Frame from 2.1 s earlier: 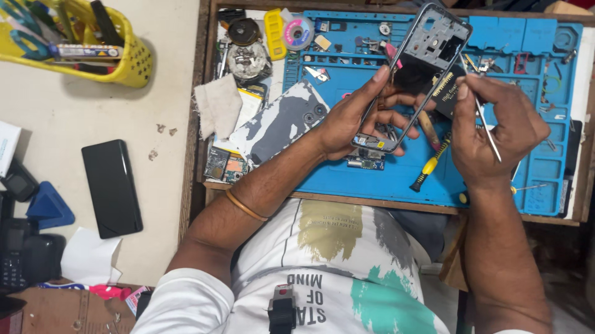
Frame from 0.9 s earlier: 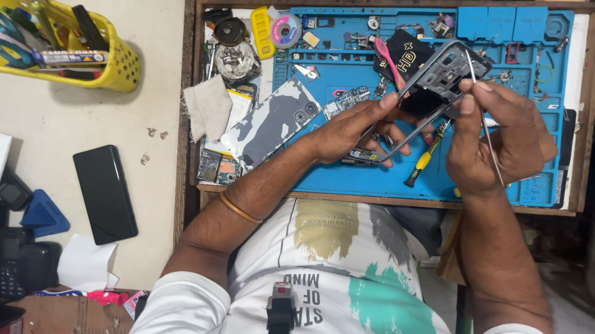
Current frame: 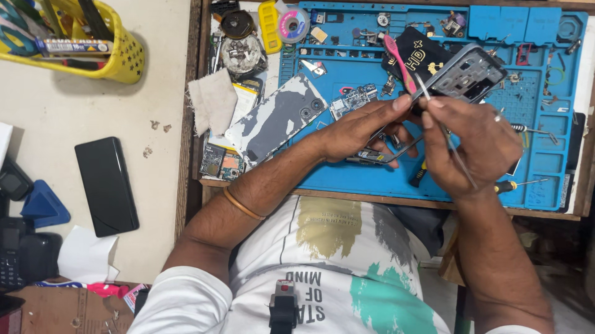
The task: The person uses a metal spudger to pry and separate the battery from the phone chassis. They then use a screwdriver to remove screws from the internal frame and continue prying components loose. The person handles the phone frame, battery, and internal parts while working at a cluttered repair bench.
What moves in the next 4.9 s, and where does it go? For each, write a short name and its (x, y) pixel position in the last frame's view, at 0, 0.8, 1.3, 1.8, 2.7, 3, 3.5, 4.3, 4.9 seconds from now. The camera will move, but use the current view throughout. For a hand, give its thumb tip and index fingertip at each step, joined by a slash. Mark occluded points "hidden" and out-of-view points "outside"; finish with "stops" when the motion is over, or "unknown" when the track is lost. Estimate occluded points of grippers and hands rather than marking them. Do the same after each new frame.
grey phone mid-frame: (432, 100) (429, 106) (409, 74) (382, 54) (363, 51) (360, 82) (367, 96) (368, 80) (377, 80)
metal tweezers: (446, 133) (488, 123) (411, 147) (386, 163) (416, 221) (446, 227) (491, 238) (448, 149) (441, 158)
left hand: (403, 96)/(429, 116) (400, 101)/(426, 120) (375, 76)/(412, 88) (339, 57)/(395, 57) (322, 48)/(380, 38) (325, 66)/(384, 62) (328, 76)/(392, 73) (328, 66)/(396, 68) (337, 72)/(398, 72)
right hand: (432, 112)/(437, 108) (472, 95)/(480, 89) (390, 124)/(392, 119) (361, 152)/(360, 146) (415, 185)/(416, 179) (417, 201)/(419, 198) (421, 187)/(424, 183) (410, 135)/(407, 124) (404, 135)/(412, 130)

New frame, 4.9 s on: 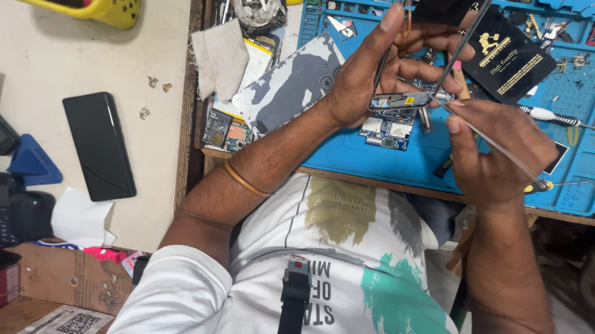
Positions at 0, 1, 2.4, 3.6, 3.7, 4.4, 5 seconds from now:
grey phone mid-frame: (430, 39) (422, 27) (433, 28) (446, 26) (447, 26) (501, 45) (503, 23)
metal tweezers: (493, 144) (524, 109) (496, 120) (444, 176) (441, 176) (473, 152) (497, 134)
left hand: (382, 25)/(455, 30) (375, 15)/(448, 17) (450, 92)/(467, 50) (404, 22)/(475, 40) (405, 24)/(475, 40) (443, 90)/(475, 67) (443, 81)/(448, 72)
right hand: (451, 112)/(461, 106) (501, 99)/(483, 99) (481, 89)/(478, 99) (421, 117)/(426, 108) (420, 118)/(422, 106) (426, 120)/(431, 104) (465, 95)/(474, 79)

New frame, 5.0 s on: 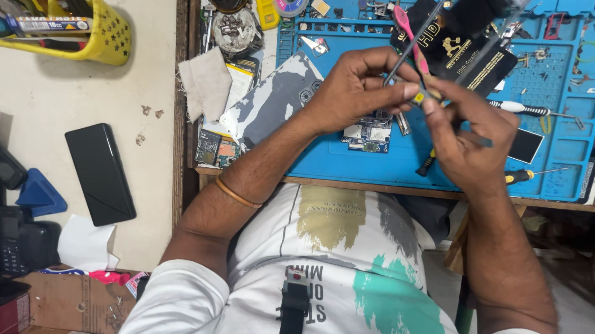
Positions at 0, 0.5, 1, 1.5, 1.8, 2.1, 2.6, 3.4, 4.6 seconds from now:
grey phone mid-frame: (456, 37) (451, 29) (433, 29) (427, 23) (429, 13) (442, 15) (370, 65) (384, 86) (389, 98)
metal tweezers: (465, 135) (470, 121) (463, 122) (471, 118) (470, 119) (469, 121) (434, 135) (462, 127) (454, 138)
left hand: (409, 91)/(414, 82) (407, 91)/(414, 72) (406, 93)/(404, 87) (406, 88)/(406, 82) (408, 91)/(406, 85) (411, 99)/(406, 91) (298, 12)/(395, 13) (341, 22)/(419, 39) (354, 39)/(427, 61)
right hand: (432, 102)/(439, 87) (438, 92)/(436, 98) (431, 94)/(435, 111) (447, 86)/(430, 88) (444, 87)/(432, 88) (445, 87)/(431, 92) (404, 115)/(394, 118) (462, 89)/(454, 89) (425, 117)/(433, 108)

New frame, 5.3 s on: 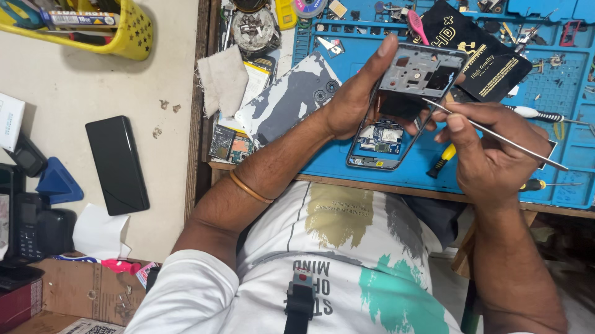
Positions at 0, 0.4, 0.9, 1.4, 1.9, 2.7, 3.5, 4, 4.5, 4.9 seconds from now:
grey phone mid-frame: (406, 107) (404, 103) (408, 104) (407, 106) (409, 120) (407, 122) (410, 108) (414, 120) (408, 87) (412, 80)
metal tweezers: (496, 135) (499, 140) (492, 143) (522, 132) (507, 146) (531, 123) (452, 149) (445, 153) (479, 146) (476, 152)
left hand: (382, 45)/(447, 76) (371, 32)/(445, 69) (380, 40)/(451, 71) (381, 40)/(452, 72) (396, 62)/(442, 98) (385, 51)/(451, 101) (397, 46)/(439, 65) (408, 77)/(443, 91) (399, 81)/(430, 50) (438, 136)/(423, 24)
right hand: (453, 115)/(453, 106) (459, 110)/(473, 105) (451, 108)/(463, 109) (473, 114)/(476, 110) (472, 113)/(480, 110) (484, 105)/(489, 105) (423, 123)/(434, 112) (418, 127)/(425, 118) (454, 117)/(457, 109) (449, 134)/(450, 115)

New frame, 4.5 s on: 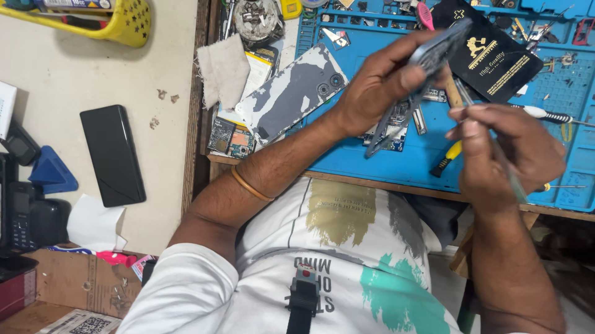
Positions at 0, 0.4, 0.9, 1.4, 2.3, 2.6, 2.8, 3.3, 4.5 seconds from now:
grey phone mid-frame: (420, 82) (426, 74) (449, 79) (459, 89) (474, 69) (463, 80) (473, 76) (442, 88) (438, 93)
metal tweezers: (493, 144) (489, 150) (512, 138) (521, 135) (513, 145) (461, 148) (469, 128) (502, 121) (508, 129)
left hand: (413, 74)/(445, 43) (450, 133)/(442, 15) (436, 72)/(437, 22) (429, 81)/(444, 44) (443, 86)/(439, 47) (449, 130)/(454, 95) (434, 81)/(444, 68) (417, 48)/(428, 62) (412, 48)/(425, 64)
right hand: (468, 113)/(471, 105) (462, 131)/(463, 112) (479, 99)/(478, 87) (485, 91)/(489, 83) (473, 110)/(489, 97) (445, 121)/(466, 111) (473, 110)/(491, 102) (470, 91)/(485, 86) (461, 91)/(469, 94)

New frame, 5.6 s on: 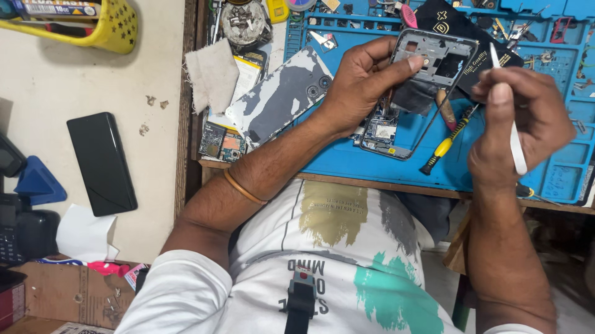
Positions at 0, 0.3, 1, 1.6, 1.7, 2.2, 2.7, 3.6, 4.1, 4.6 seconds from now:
grey phone mid-frame: (418, 95) (418, 97) (417, 100) (423, 99) (422, 95) (465, 63) (480, 60) (482, 52) (475, 57) (475, 59)
metal tweezers: (509, 111) (457, 125) (460, 128) (470, 123) (472, 124) (531, 141) (520, 125) (528, 120) (521, 122) (540, 122)
left hand: (415, 66)/(425, 58) (418, 71)/(422, 71) (418, 74)/(424, 72) (418, 73)/(432, 61) (418, 68)/(430, 60) (423, 117)/(441, 118) (405, 95)/(421, 91) (419, 61)/(431, 37) (424, 91)/(427, 49) (417, 77)/(420, 19)
right hand: (491, 83)/(491, 74) (441, 103)/(450, 96) (438, 106)/(448, 99) (450, 94)/(457, 89) (451, 101)/(458, 96) (505, 83)/(492, 81) (469, 92)/(464, 97) (475, 75)/(472, 82) (474, 70)/(464, 80) (493, 69)/(472, 87)

